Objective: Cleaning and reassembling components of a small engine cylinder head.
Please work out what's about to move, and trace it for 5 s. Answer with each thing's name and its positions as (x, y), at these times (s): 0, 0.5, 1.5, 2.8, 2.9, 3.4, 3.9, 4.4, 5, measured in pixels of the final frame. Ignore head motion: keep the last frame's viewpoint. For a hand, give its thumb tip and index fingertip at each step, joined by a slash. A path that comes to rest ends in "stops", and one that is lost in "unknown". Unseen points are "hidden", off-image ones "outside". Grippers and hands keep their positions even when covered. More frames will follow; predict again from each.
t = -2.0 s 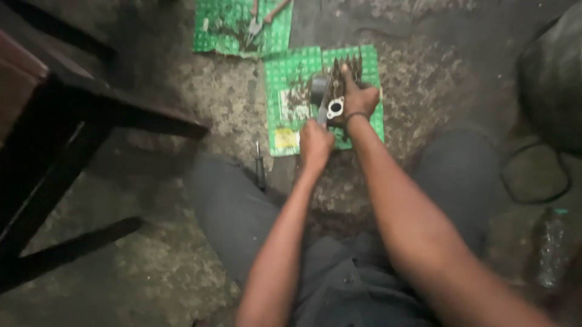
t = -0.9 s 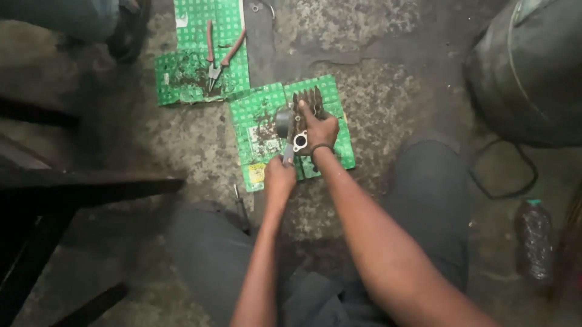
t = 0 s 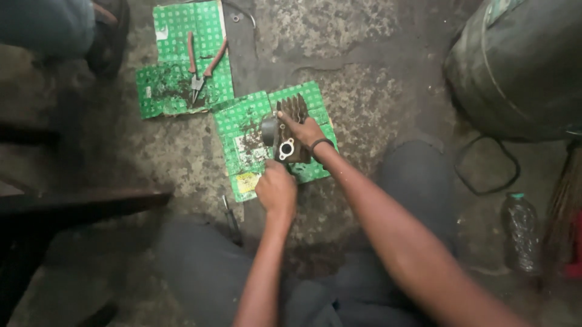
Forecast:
finned engine cylinder with metal sleeve: (285, 133) (288, 134) (288, 135) (296, 136) stops
flat metal scraper blade: (276, 156) (282, 169) (264, 172) (290, 166) (290, 164) (292, 161) stops
left hand: (280, 171)/(272, 169) (284, 180)/(277, 179) (265, 178)/(263, 182) (290, 172)/(288, 178) (290, 172)/(288, 176) (305, 177)/(294, 169) (295, 169)/(296, 176) (303, 172)/(299, 171) (299, 177)/(298, 176)
right hand: (279, 114)/(289, 128) (282, 115)/(294, 125) (282, 117)/(303, 97) (281, 125)/(289, 114) (281, 124)/(288, 113) (280, 116)/(293, 102) (281, 118)/(299, 100) (280, 119)/(300, 100) (283, 118)/(295, 103)

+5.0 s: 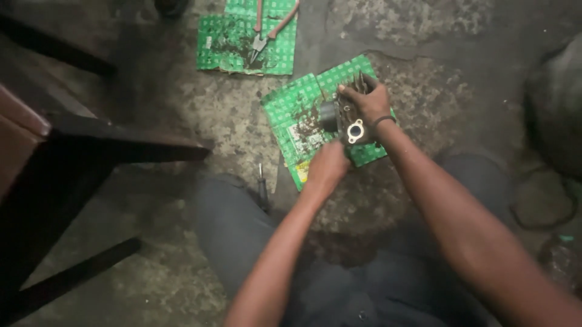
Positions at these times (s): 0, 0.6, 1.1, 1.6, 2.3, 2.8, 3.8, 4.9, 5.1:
finned engine cylinder with metal sleeve: (349, 113) (348, 109) (349, 108) (349, 102) (359, 107) (350, 102) (357, 104) stops
flat metal scraper blade: (338, 139) (338, 132) (339, 136) (328, 136) (341, 134) (339, 123) hidden hidden hidden
green cardboard sheet with yellow label: (327, 122) (327, 122) (327, 122) (342, 112) (330, 117) (330, 117) (330, 117) (333, 123) (335, 123)
left hand: (340, 157)/(338, 156) (344, 151)/(340, 147) (340, 151)/(337, 148) (331, 150)/(329, 149) (342, 139)/(340, 141) (346, 141)/(336, 131) (334, 165)/(334, 159) (349, 137)/(350, 122) (360, 131)/(352, 128)
right hand: (342, 90)/(355, 78) (340, 83)/(364, 70) (338, 84)/(362, 78) (329, 79)/(364, 69) (356, 77)/(365, 76) (346, 72)/(367, 71) (374, 63)/(376, 71) (370, 69)/(360, 78) (379, 79)/(367, 84)

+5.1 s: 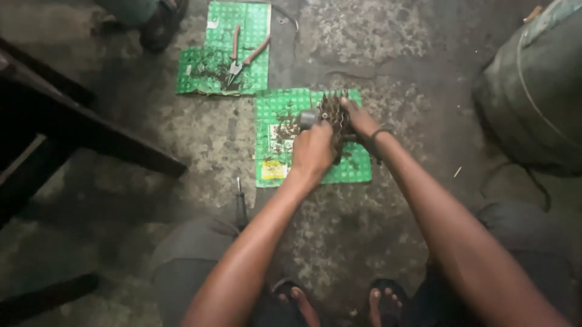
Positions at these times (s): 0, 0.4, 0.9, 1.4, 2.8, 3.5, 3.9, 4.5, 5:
green cardboard sheet with yellow label: (312, 137) (313, 136) (313, 136) (310, 134) (310, 135) (314, 129) (315, 122) (312, 128) (312, 128)
left hand: (334, 137)/(326, 135) (329, 155)/(329, 149) (326, 156)/(319, 154) (327, 156)/(320, 148) (336, 155)/(333, 153) (329, 156)/(325, 153) (310, 141)/(310, 139) (299, 138)/(299, 138) (293, 135)/(297, 132)
right hand: (345, 97)/(337, 107) (343, 97)/(334, 107) (339, 101)/(336, 118) (339, 96)/(338, 114) (335, 109)/(329, 120) (342, 105)/(337, 117) (344, 103)/(331, 112) (336, 105)/(324, 117) (341, 121)/(390, 88)

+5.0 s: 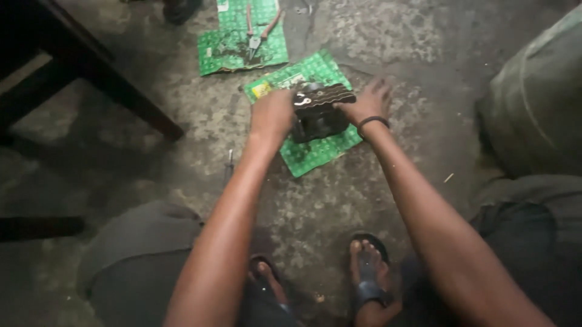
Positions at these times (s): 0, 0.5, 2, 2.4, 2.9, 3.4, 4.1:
left hand: (288, 102)/(293, 101) (296, 106)/(297, 108) (285, 127)/(284, 120) (291, 122)/(288, 121) (290, 125)/(292, 122) (294, 121)/(295, 123) (293, 120)/(296, 119)
right hand: (339, 103)/(391, 78) (326, 139)/(324, 89) (321, 118)/(327, 88) (318, 116)/(328, 91) (321, 116)/(326, 87) stops

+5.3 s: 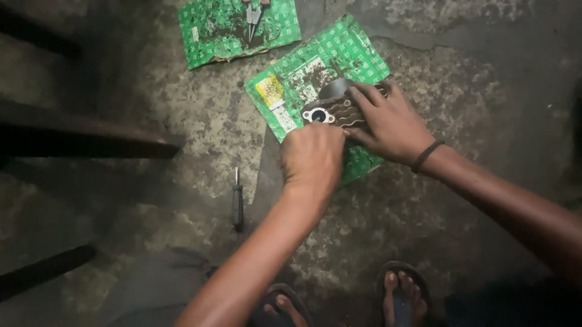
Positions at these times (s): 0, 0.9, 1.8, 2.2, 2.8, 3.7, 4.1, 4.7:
left hand: (328, 140)/(325, 147) (285, 156)/(299, 135) (308, 159)/(306, 150) (306, 149)/(304, 144) (319, 141)/(316, 132) (311, 145)/(307, 140) (318, 141)/(311, 132) (331, 136)/(325, 130)

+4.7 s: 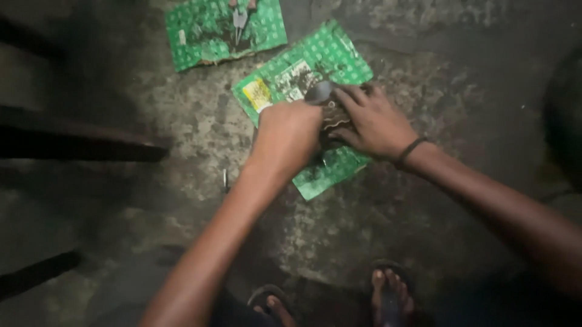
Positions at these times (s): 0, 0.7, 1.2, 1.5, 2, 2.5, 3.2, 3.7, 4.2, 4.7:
left hand: (320, 134)/(314, 128) (319, 136)/(316, 136) (290, 138)/(290, 136) (287, 149)/(287, 143) (298, 142)/(294, 139) (306, 156)/(310, 141) (291, 144)/(296, 135) (288, 155)/(293, 144) (300, 153)/(297, 145) (309, 145)/(308, 145)

